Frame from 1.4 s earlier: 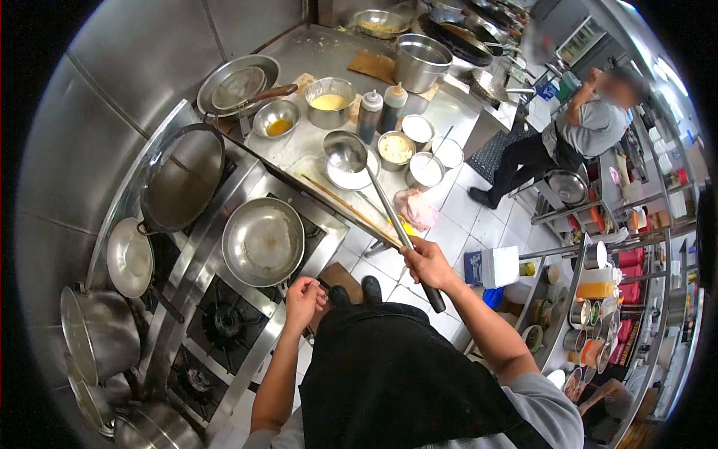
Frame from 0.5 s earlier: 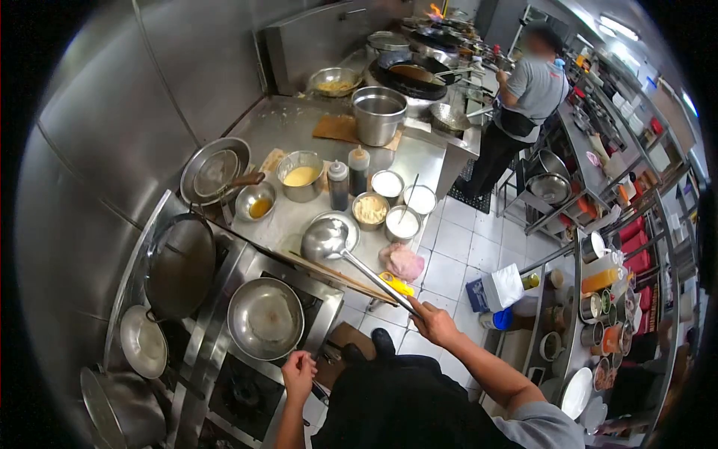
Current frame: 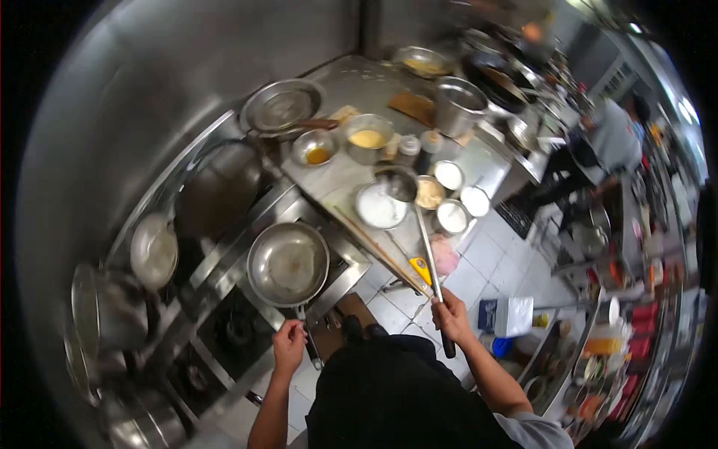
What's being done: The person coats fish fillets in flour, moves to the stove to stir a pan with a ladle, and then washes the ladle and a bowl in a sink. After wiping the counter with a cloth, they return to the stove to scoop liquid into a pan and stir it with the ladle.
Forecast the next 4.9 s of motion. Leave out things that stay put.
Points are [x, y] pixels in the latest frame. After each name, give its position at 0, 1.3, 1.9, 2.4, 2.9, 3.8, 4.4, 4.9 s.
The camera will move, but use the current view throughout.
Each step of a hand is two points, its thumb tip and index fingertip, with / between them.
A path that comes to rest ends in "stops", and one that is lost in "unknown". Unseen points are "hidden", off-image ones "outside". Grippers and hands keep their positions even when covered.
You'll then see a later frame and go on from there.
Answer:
long steel ladle with black grip: [423, 230] outside outside outside outside outside stops
right hand: [434, 303]/[431, 292] outside outside outside outside outside stops

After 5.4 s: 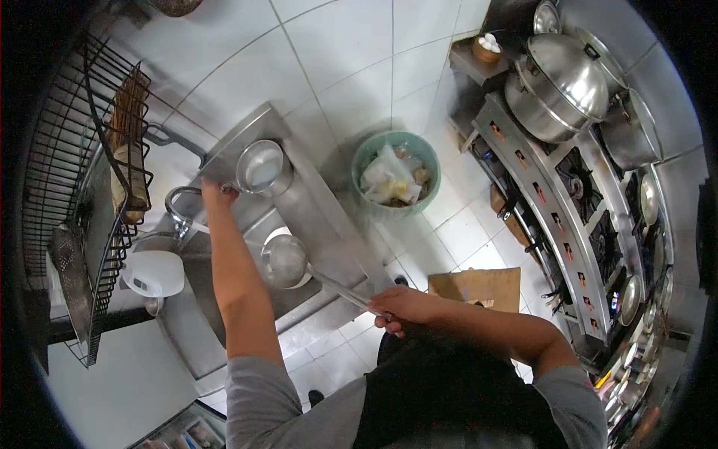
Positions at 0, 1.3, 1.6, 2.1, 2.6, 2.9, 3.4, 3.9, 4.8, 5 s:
long steel ladle with black grip: [339, 288] [583, 360] [614, 380] [630, 391] [634, 390] [635, 387] [634, 384] [630, 376] stops
left hand: [200, 175]/[217, 176] [422, 215]/[419, 209] [490, 289]/[484, 288] [605, 333]/[600, 333] [629, 349]/[624, 349] [625, 347]/[622, 347] [625, 346]/[623, 345] [624, 347]/[622, 347] [624, 350]/[621, 351] [625, 353]/[622, 353]
right hand: [370, 304]/[372, 314] [575, 388]/[566, 382] [600, 403]/[598, 396] [620, 405]/[621, 399] [626, 404]/[627, 397] [629, 398]/[627, 392] [628, 392]/[625, 388] [623, 382]/[620, 383] stops

